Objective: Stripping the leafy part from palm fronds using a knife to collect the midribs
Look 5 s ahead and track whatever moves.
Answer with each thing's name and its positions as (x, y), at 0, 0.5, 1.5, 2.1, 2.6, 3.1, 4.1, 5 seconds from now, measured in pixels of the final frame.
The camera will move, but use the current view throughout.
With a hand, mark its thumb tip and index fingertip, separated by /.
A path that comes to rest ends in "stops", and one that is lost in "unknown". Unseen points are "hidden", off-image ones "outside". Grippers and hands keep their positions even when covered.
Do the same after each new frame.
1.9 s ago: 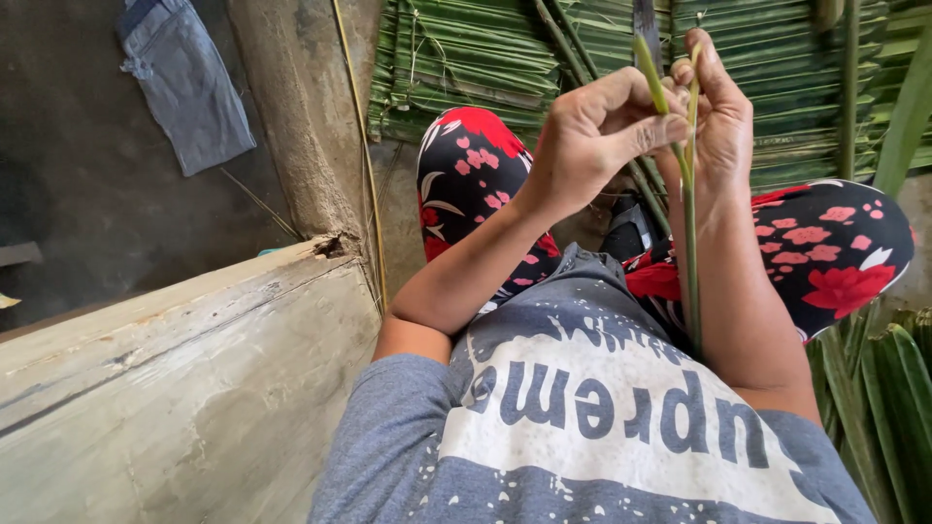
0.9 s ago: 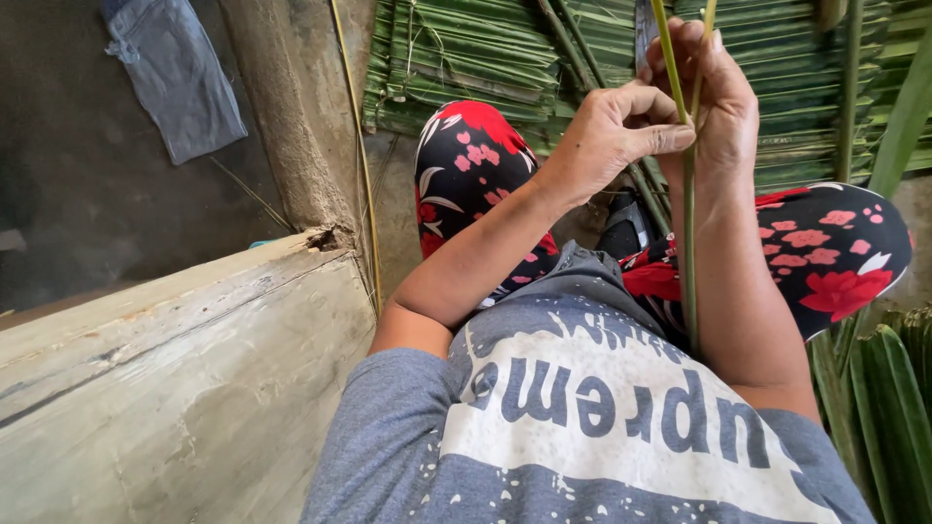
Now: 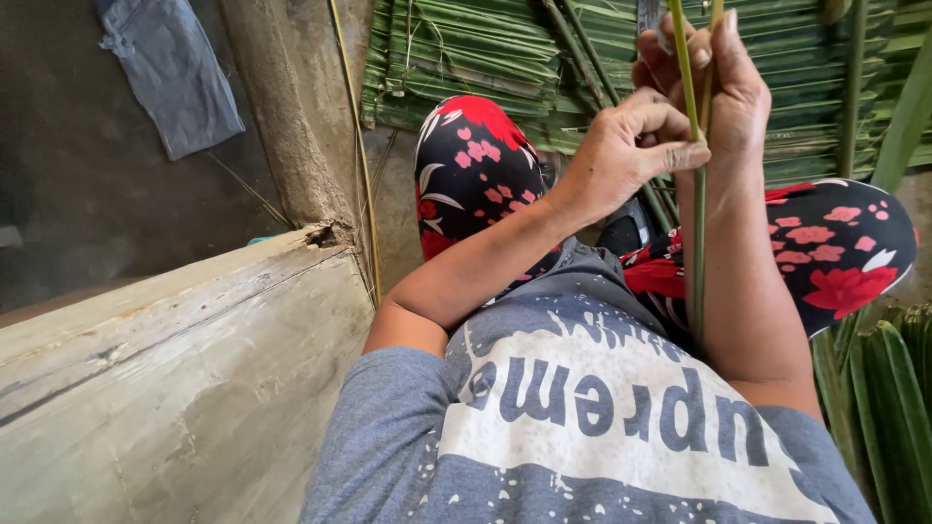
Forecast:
left hand: (702, 159)/(697, 153) (703, 107)/(699, 101) (720, 131)/(707, 137) (716, 118)/(706, 123) (712, 112)/(702, 117) (719, 138)/(701, 140) (721, 140)/(712, 138) (719, 133)/(709, 130)
right hand: (742, 24)/(705, 60) (739, 19)/(676, 16) (759, 13)/(720, 44) (757, 14)/(715, 45) (747, 13)/(701, 47) (759, 7)/(727, 51) (777, 14)/(740, 63) (762, 10)/(719, 49)

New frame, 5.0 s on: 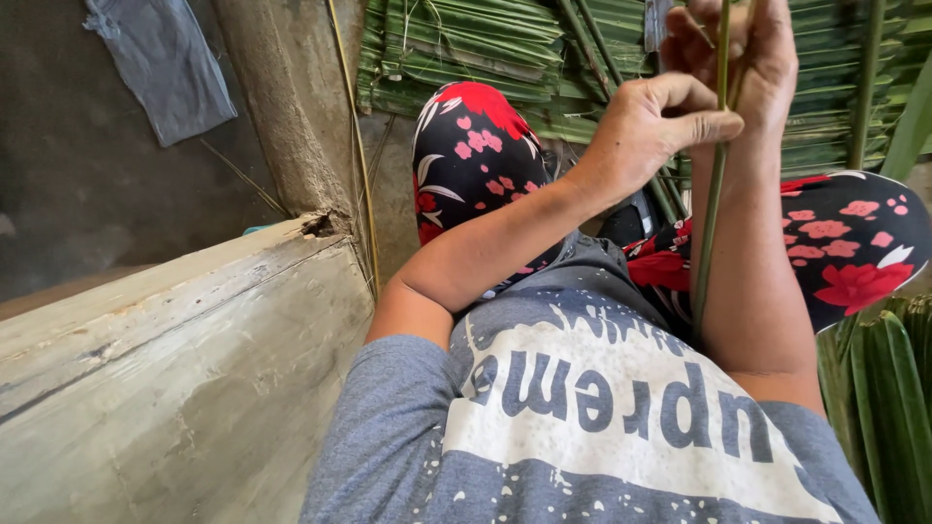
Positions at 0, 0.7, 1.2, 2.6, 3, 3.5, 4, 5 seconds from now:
left hand: (731, 130)/(720, 126) (732, 108)/(722, 109) (734, 143)/(724, 140) (729, 124)/(727, 119) (724, 110)/(722, 105) (732, 130)/(726, 123) (731, 138)/(720, 135) (719, 110)/(720, 104)
right hand: outside/(733, 40) (769, 7)/(717, 34) (789, 7)/(751, 48) (765, 4)/outside (758, 4)/outside outside outside/(748, 23) (757, 5)/(698, 13)

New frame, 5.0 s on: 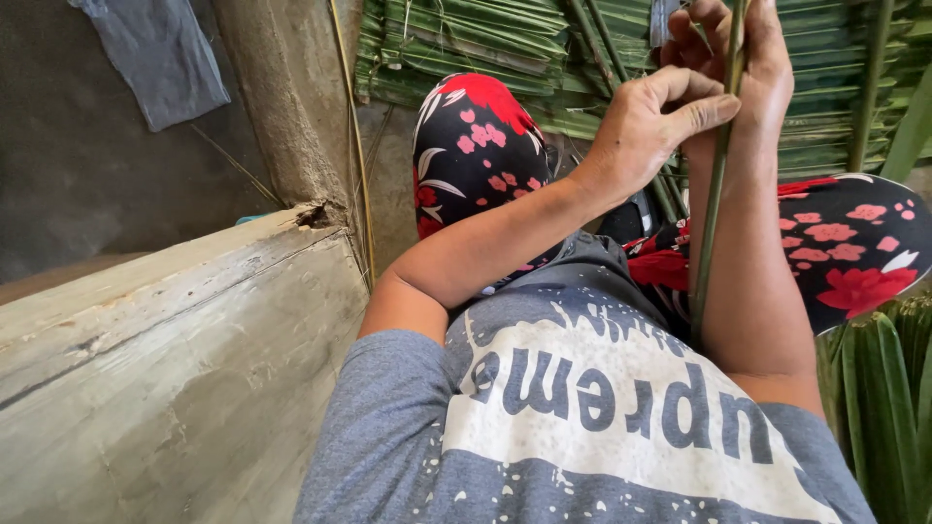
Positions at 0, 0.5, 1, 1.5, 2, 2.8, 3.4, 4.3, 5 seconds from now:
left hand: (728, 111)/(729, 105) (736, 118)/(732, 111) (729, 104)/(728, 99) (734, 99)/(734, 92) (740, 127)/(735, 121) (727, 94)/(726, 89) (730, 89)/(727, 83) (738, 116)/(737, 109) (736, 101)/(735, 98)
right hand: (772, 5)/(710, 11) outside/(733, 13) (776, 12)/(709, 23) (781, 7)/(723, 10) (796, 4)/(750, 16) (766, 6)/(705, 15) (770, 7)/(708, 16) (786, 4)/(740, 17) (768, 2)/(744, 23)

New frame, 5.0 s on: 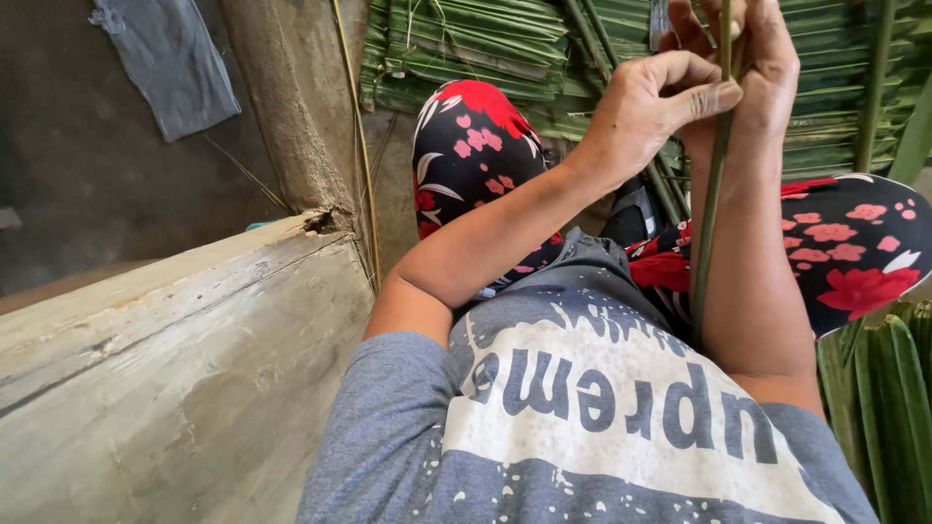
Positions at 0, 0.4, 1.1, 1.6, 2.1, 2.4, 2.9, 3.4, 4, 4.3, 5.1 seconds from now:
left hand: (731, 101)/(731, 98) (737, 125)/(728, 123) (740, 126)/(730, 122) (724, 87)/(719, 83) (719, 121)/(715, 120) (723, 91)/(720, 85) (737, 103)/(734, 101) (721, 106)/(720, 108) (725, 94)/(725, 92) (732, 127)/(726, 125) (732, 110)/(727, 110)
right hand: (761, 2)/(738, 23) outside/(743, 13) outside/(750, 17) (752, 11)/(709, 38) (756, 7)/(714, 8) (760, 5)/outside (785, 7)/outside (769, 12)/(715, 23) (772, 4)/(714, 23) (786, 8)/(746, 32) outside/(705, 19)

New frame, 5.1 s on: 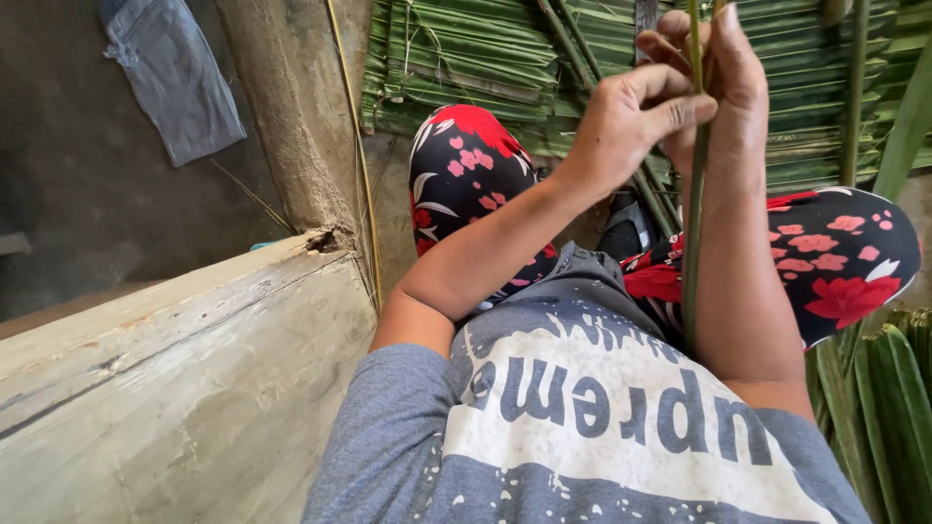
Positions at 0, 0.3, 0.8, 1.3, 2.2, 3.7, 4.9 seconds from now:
left hand: (709, 117)/(705, 117) (717, 142)/(712, 139) (712, 118)/(710, 118) (702, 101)/(699, 100) (715, 133)/(709, 130) (710, 150)/(707, 143) (684, 195)/(679, 189)
right hand: (737, 14)/(679, 33) (771, 13)/(732, 50) (758, 9)/(723, 45) (723, 23)/(669, 28) (763, 10)/(730, 47) (767, 9)/(734, 49) (750, 47)/(716, 85)

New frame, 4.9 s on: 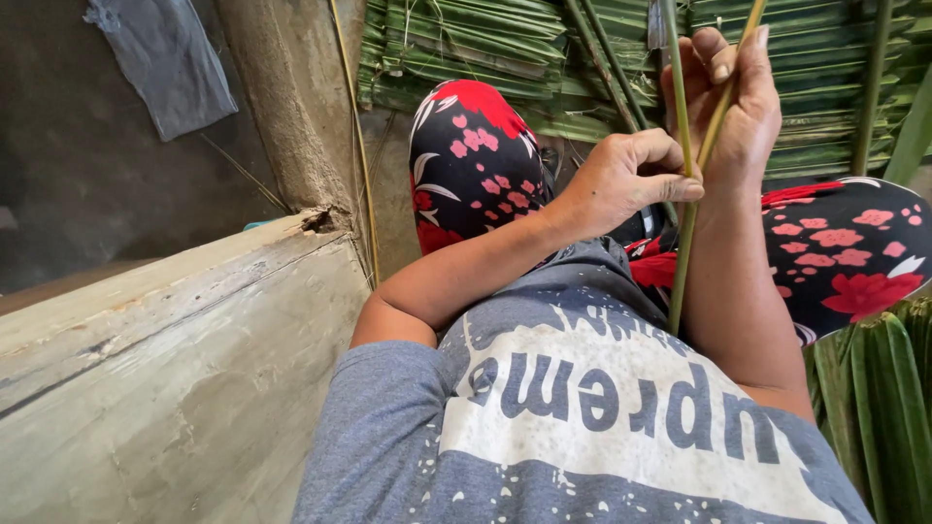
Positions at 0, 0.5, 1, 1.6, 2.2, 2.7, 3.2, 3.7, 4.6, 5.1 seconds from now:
long yellow-green palm midrib: (700, 163) (685, 183) (688, 179) (685, 185) (689, 189) (687, 190) (692, 173) (700, 155) (669, 122) (652, 120)
thin green palm strip: (680, 102) (659, 104) (632, 117) (635, 130) (627, 163) (639, 180) (640, 165) (647, 150) (612, 86) (605, 68)
left hand: (696, 191)/(691, 185) (684, 178)/(682, 172) (673, 214)/(678, 199) (677, 213)/(679, 202) (662, 253)/(665, 242) (654, 271)/(655, 268) (657, 271)/(657, 267) (635, 205)/(651, 202) (617, 207)/(636, 181) (634, 176)/(645, 170)
right hand: (772, 37)/(733, 77) (715, 93)/(684, 134) (730, 101)/(695, 136) (729, 74)/(692, 113) (749, 117)/(714, 149) (723, 144)/(699, 173) (704, 156)/(681, 173) (702, 150)/(686, 151) (654, 151)/(648, 134) (646, 159)/(638, 143)

